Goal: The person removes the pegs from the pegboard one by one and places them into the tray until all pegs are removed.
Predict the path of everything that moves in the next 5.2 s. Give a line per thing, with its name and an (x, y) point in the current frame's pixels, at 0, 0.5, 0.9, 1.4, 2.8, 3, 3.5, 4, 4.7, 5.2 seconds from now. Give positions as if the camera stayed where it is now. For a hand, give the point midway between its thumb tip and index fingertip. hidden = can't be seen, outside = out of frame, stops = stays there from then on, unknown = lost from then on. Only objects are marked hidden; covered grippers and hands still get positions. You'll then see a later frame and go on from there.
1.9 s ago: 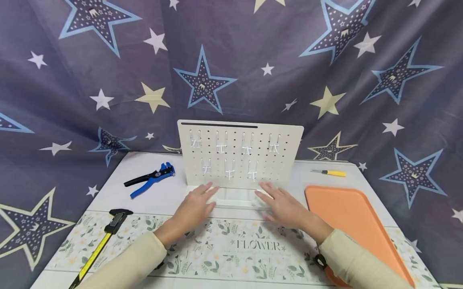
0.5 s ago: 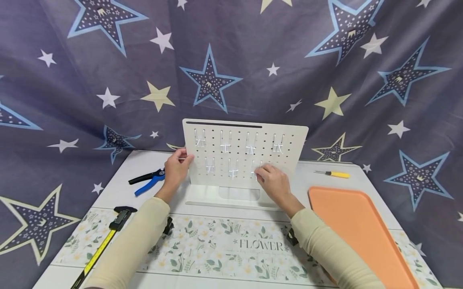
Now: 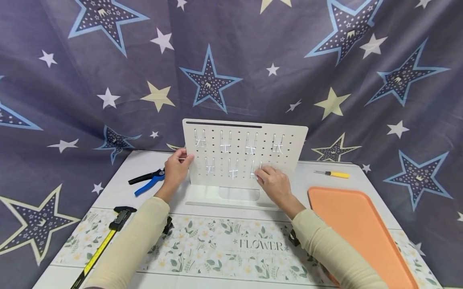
white wire peg hook: (255, 170) (262, 173) (284, 181) (311, 191) (320, 198) stops
right hand: (252, 173) (259, 178) (281, 184) (307, 190) (315, 198) (319, 193) (313, 177) (276, 178) (239, 171) (230, 172)

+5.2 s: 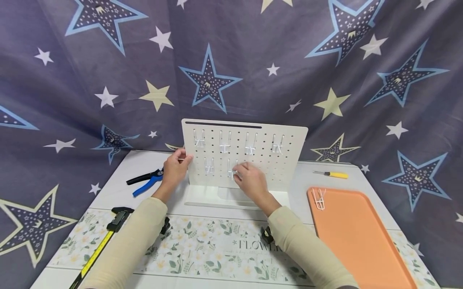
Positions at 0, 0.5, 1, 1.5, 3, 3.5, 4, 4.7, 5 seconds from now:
white wire peg hook: (232, 169) (232, 168) (232, 168) (248, 170) (331, 181) (334, 199) stops
right hand: (230, 172) (229, 171) (229, 172) (244, 175) (327, 182) (329, 198) (329, 202) (339, 185) (334, 175)

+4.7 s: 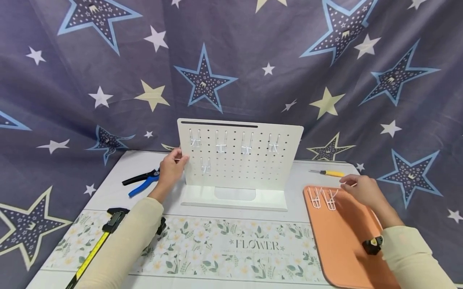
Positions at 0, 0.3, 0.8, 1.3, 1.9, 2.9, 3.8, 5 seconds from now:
white wire peg hook: (205, 166) (205, 166) (205, 166) (205, 166) (205, 166) (205, 167) (224, 170) (302, 178)
right hand: (334, 184) (329, 174) (290, 175) (248, 177) (210, 169) (202, 167) (220, 174) (297, 178)

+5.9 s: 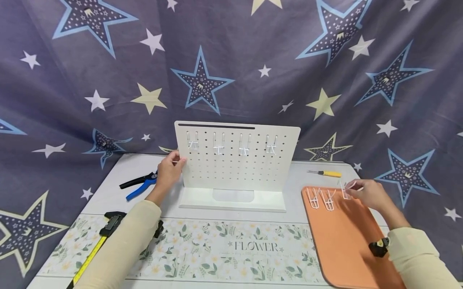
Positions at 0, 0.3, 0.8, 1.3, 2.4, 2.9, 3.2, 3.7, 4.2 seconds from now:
white wire peg hook: (346, 190) (342, 197) stops
right hand: (339, 191) (336, 197) (336, 200) (340, 196) (298, 160) (272, 148) stops

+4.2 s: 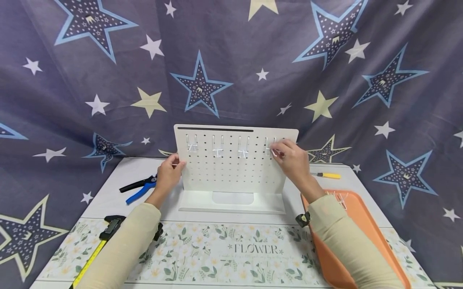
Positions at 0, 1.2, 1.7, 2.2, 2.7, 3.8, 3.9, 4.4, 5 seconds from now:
white wire peg hook: (270, 147) (329, 164) (350, 177) (354, 196) (353, 201) stops
right hand: (268, 148) (324, 166) (345, 179) (349, 196) (347, 203) (350, 181) (346, 178) (318, 165) (276, 154)

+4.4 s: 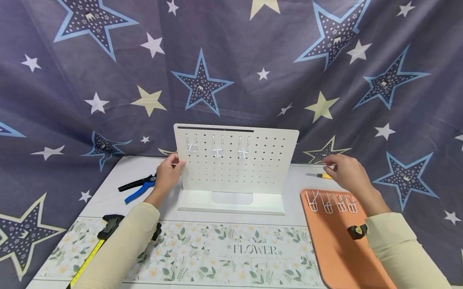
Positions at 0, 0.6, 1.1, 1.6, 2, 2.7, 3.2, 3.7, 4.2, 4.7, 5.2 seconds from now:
white wire peg hook: (243, 149) (243, 149) (243, 149) (242, 147) (243, 148) (242, 148) (250, 151) (275, 165) (296, 182) (312, 204) (319, 218)
right hand: (318, 166) (276, 155) (251, 152) (239, 152) (239, 151) (240, 151) (248, 157) (271, 169) (292, 185) (306, 204) (312, 217)

